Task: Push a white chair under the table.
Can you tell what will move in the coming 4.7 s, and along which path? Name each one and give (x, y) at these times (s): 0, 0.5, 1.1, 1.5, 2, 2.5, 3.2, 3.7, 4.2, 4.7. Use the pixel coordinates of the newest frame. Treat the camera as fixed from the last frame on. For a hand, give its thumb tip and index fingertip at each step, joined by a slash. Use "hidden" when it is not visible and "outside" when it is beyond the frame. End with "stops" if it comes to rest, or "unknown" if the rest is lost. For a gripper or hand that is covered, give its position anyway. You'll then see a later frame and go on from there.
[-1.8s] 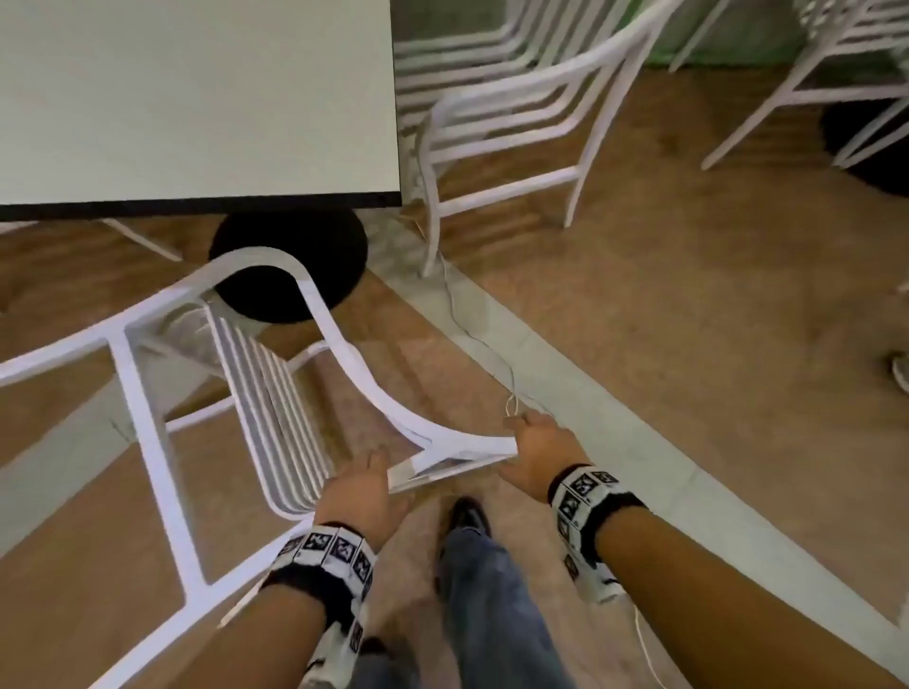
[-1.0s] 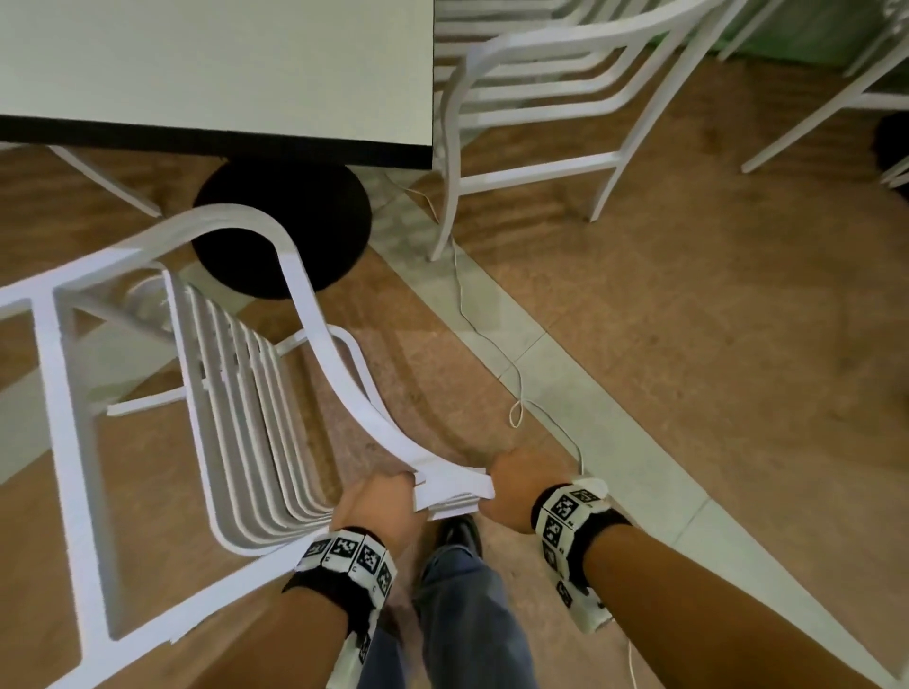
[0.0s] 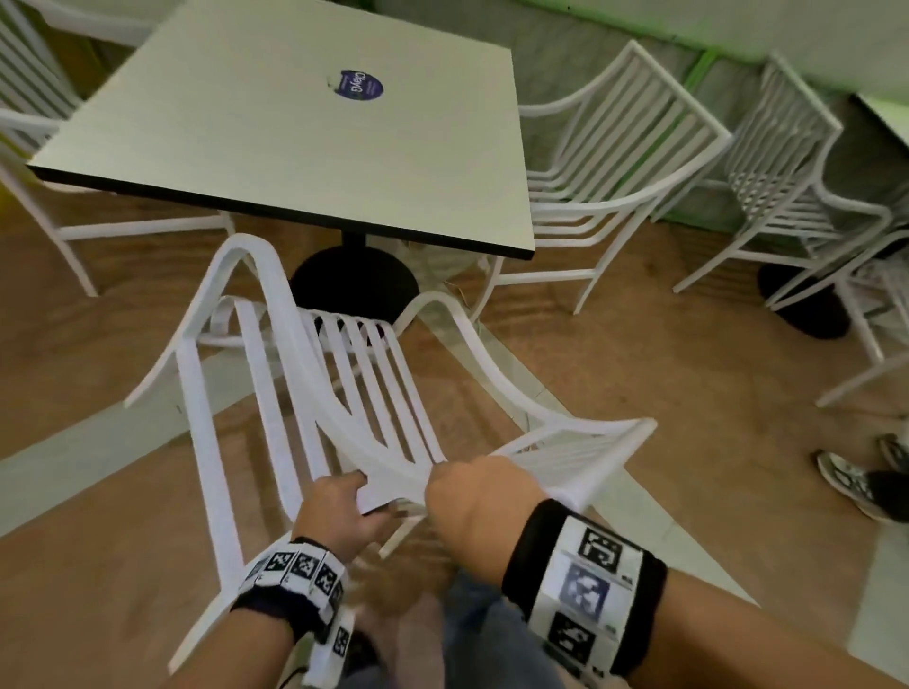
white slatted armchair: (376, 426) (364, 448) (333, 440) (340, 462) (340, 464) (339, 452) (314, 446) (279, 419) (297, 346) (302, 324)
left hand: (407, 504)/(371, 508) (308, 532)/(287, 498) (486, 558)/(476, 444) (382, 557)/(394, 539) (254, 560)/(258, 550) (216, 562)/(203, 557) (199, 552)/(201, 548) (102, 487)/(129, 493) (157, 362)/(173, 367) (172, 326)/(185, 332)
right hand: (449, 501)/(454, 508) (460, 566)/(455, 483) (470, 524)/(499, 522) (517, 492)/(512, 491) (446, 510)/(441, 503) (378, 529)/(378, 502) (379, 525)/(391, 510) (321, 493)/(325, 483) (330, 377)/(338, 371) (333, 341)/(342, 341)

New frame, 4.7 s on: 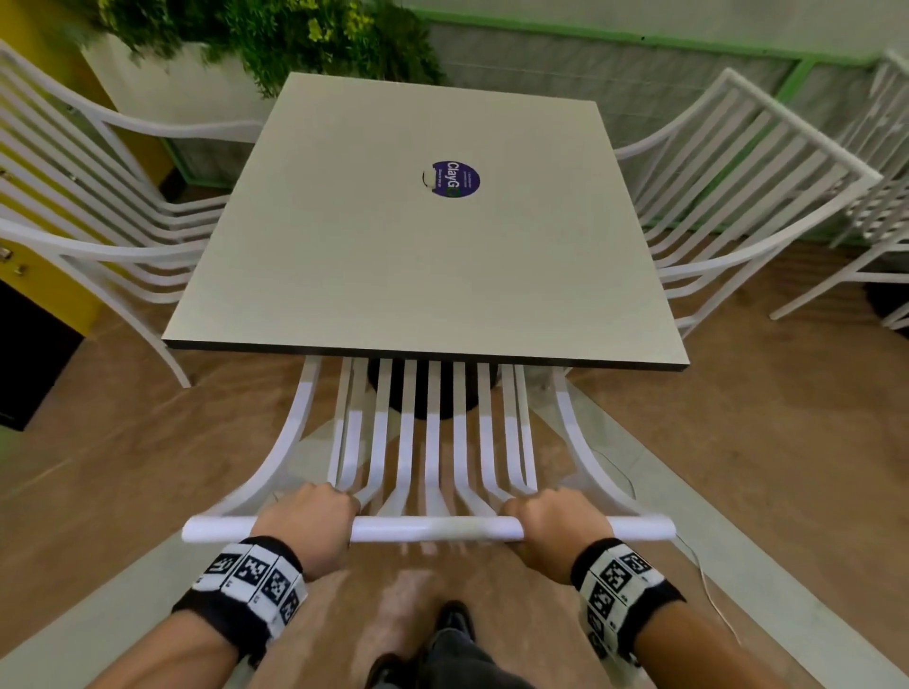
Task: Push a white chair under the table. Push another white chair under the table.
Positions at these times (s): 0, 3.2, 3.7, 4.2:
white slatted armchair: (432, 462) (565, 338) stops
white slatted armchair: (696, 234) (696, 234) (694, 216) (676, 230)
left hand: (337, 534)/(346, 533) (691, 418)/(666, 407) (681, 275)/(666, 256) (670, 283)/(655, 282)
right hand: (507, 533)/(511, 524) (834, 376)/(820, 369) (743, 258)/(726, 243) (720, 270)/(716, 266)

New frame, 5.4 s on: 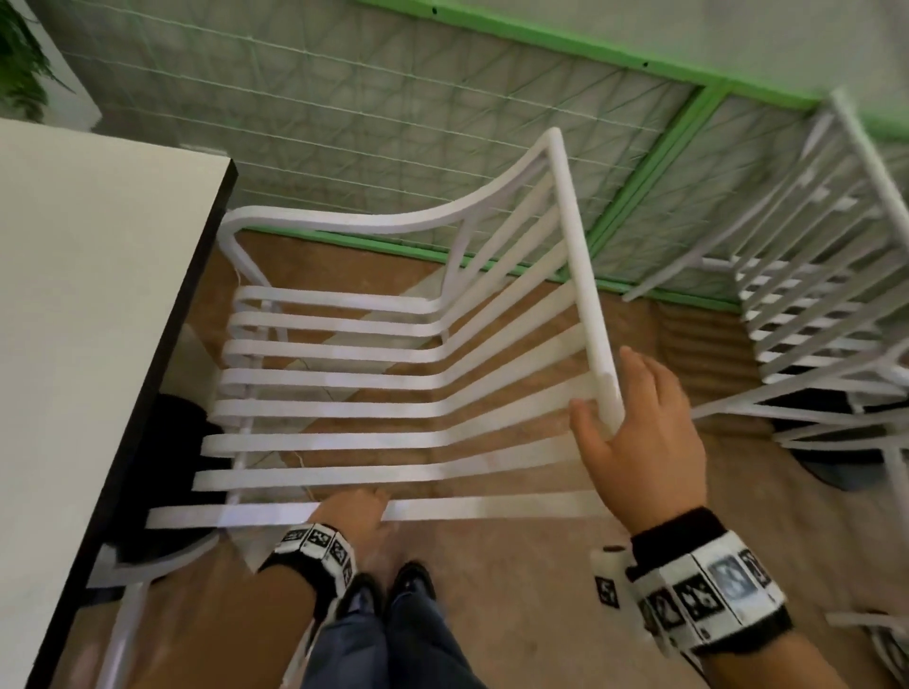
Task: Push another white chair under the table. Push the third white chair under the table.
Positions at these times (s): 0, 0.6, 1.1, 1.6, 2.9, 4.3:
white slatted armchair: (440, 376) (421, 390) (391, 400) (390, 407) (322, 569) hidden
left hand: (390, 520)/(386, 489) (360, 530)/(351, 506) (335, 528)/(321, 503) (328, 545)/(319, 520) unknown
right hand: (575, 404)/(618, 358) (566, 433)/(595, 395) (535, 434)/(565, 397) (535, 453)/(564, 411) unknown

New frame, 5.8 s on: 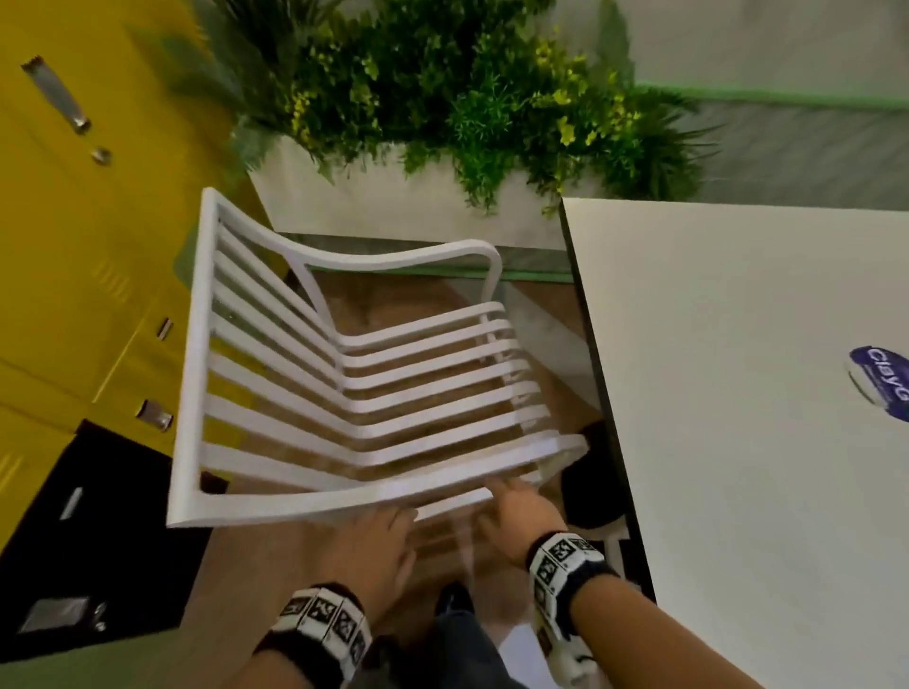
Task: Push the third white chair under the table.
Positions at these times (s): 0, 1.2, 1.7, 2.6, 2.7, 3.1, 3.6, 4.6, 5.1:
white slatted armchair: (355, 391) (388, 372) (377, 361) (368, 362) (373, 361) (409, 364) (414, 367) (419, 363) (427, 400)
left hand: (415, 557)/(415, 518) (433, 476)/(416, 463) (407, 428)/(393, 407) (236, 331)/(226, 295) (248, 334)/(238, 298) (300, 332)/(290, 294) (308, 340)/(298, 304) (318, 329)/(301, 294) unknown
right hand: (481, 517)/(487, 485) (471, 480)/(488, 473) (460, 480)/(476, 456) (428, 473)/(442, 458) (439, 473)/(452, 457) (480, 471)/(493, 457) (484, 479)/(498, 463) (484, 473)/(498, 453) unknown

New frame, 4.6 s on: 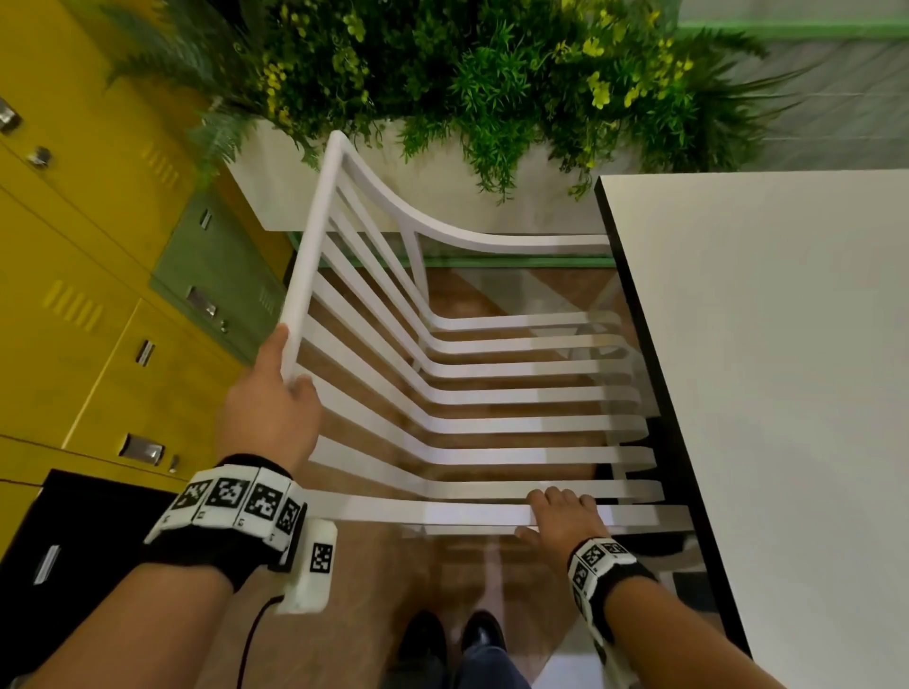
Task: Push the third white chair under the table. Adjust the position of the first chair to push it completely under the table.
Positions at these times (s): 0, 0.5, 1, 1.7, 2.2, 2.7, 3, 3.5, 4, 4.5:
white slatted armchair: (678, 591) (678, 591) (678, 591) (678, 591) (678, 591) (678, 591) outside outside outside outside
white slatted armchair: (433, 395) (445, 440) stops

